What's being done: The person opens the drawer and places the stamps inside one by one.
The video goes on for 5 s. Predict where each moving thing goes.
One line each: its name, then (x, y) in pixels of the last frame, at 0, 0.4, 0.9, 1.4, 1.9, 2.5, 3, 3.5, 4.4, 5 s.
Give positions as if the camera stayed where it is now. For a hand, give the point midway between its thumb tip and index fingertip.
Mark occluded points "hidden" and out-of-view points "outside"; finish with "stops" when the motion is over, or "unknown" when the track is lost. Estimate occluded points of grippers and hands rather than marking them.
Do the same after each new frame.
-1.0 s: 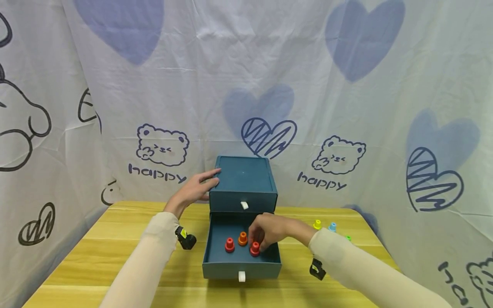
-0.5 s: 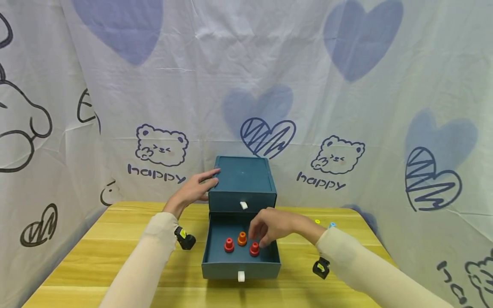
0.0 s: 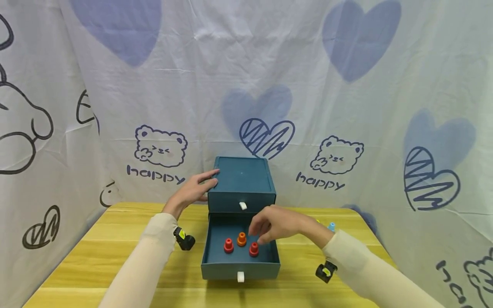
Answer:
teal drawer with white pull tab: (240, 257) (240, 257) (240, 257) (240, 257) (240, 257) (241, 257) (240, 257) (240, 253) (239, 244) (240, 241)
right hand: (252, 236) (254, 238) (250, 251) (246, 264) (241, 274) (235, 277) (235, 276) (234, 271) (233, 260) (235, 254)

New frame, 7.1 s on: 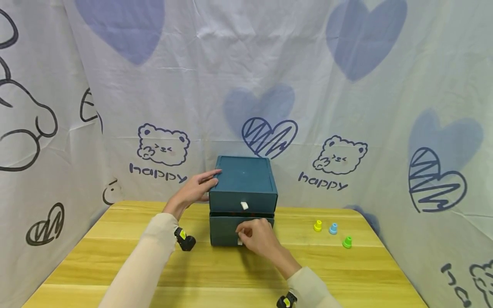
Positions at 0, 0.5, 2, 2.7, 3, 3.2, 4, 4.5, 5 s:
teal drawer with white pull tab: (236, 241) (236, 241) (237, 238) (237, 239) (237, 239) (237, 241) (240, 243) (240, 248) (242, 253)
right hand: (236, 228) (237, 225) (236, 236) (236, 238) (236, 240) (235, 242) (237, 247) (238, 256) (238, 266)

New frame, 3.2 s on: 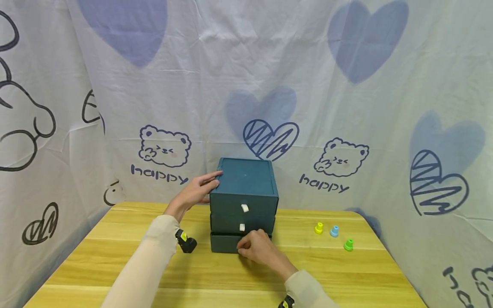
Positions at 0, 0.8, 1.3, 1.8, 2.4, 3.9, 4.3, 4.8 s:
teal drawer with white pull tab: (238, 243) (241, 245) (241, 250) (242, 256) (243, 260) (243, 268) stops
right hand: (236, 244) (238, 249) (239, 258) (238, 268) (238, 278) (247, 269) (280, 234) (302, 219)

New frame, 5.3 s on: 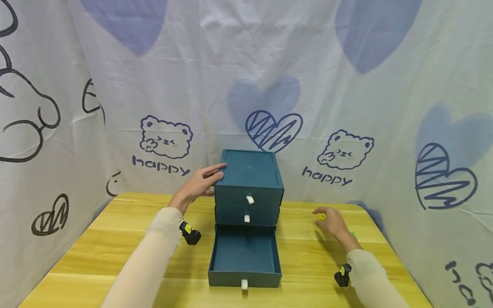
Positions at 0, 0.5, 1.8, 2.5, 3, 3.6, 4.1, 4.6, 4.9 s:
yellow stamp: (321, 218) (320, 221) (315, 225) (312, 227) (306, 226) (297, 229) (286, 231) (274, 234) (267, 236)
right hand: (309, 214) (312, 215) (310, 219) (306, 221) (301, 221) (292, 225) (282, 227) (269, 229) (262, 231)

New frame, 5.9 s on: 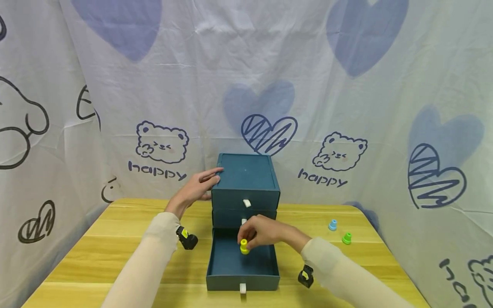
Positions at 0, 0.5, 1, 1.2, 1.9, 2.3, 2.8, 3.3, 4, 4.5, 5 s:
yellow stamp: (244, 246) (238, 251) (233, 254) (233, 255) (230, 260) stops
right hand: (241, 242) (236, 245) (232, 249) (231, 250) (229, 255) (229, 253) (241, 248) (265, 236) (309, 228) (326, 227) (337, 227)

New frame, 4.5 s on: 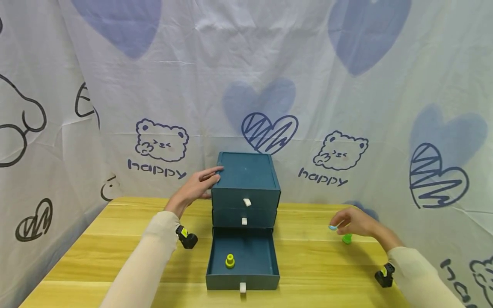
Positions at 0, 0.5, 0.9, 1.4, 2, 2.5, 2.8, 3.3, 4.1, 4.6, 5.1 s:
green stamp: (347, 239) (347, 239) (347, 239) (347, 239) (347, 238) (345, 237) (340, 236) (329, 232) (308, 230) (295, 233) (282, 235)
right hand: (327, 226) (337, 227) (341, 228) (341, 231) (340, 234) (338, 233) (333, 230) (321, 227) (300, 226) (289, 230) (277, 232)

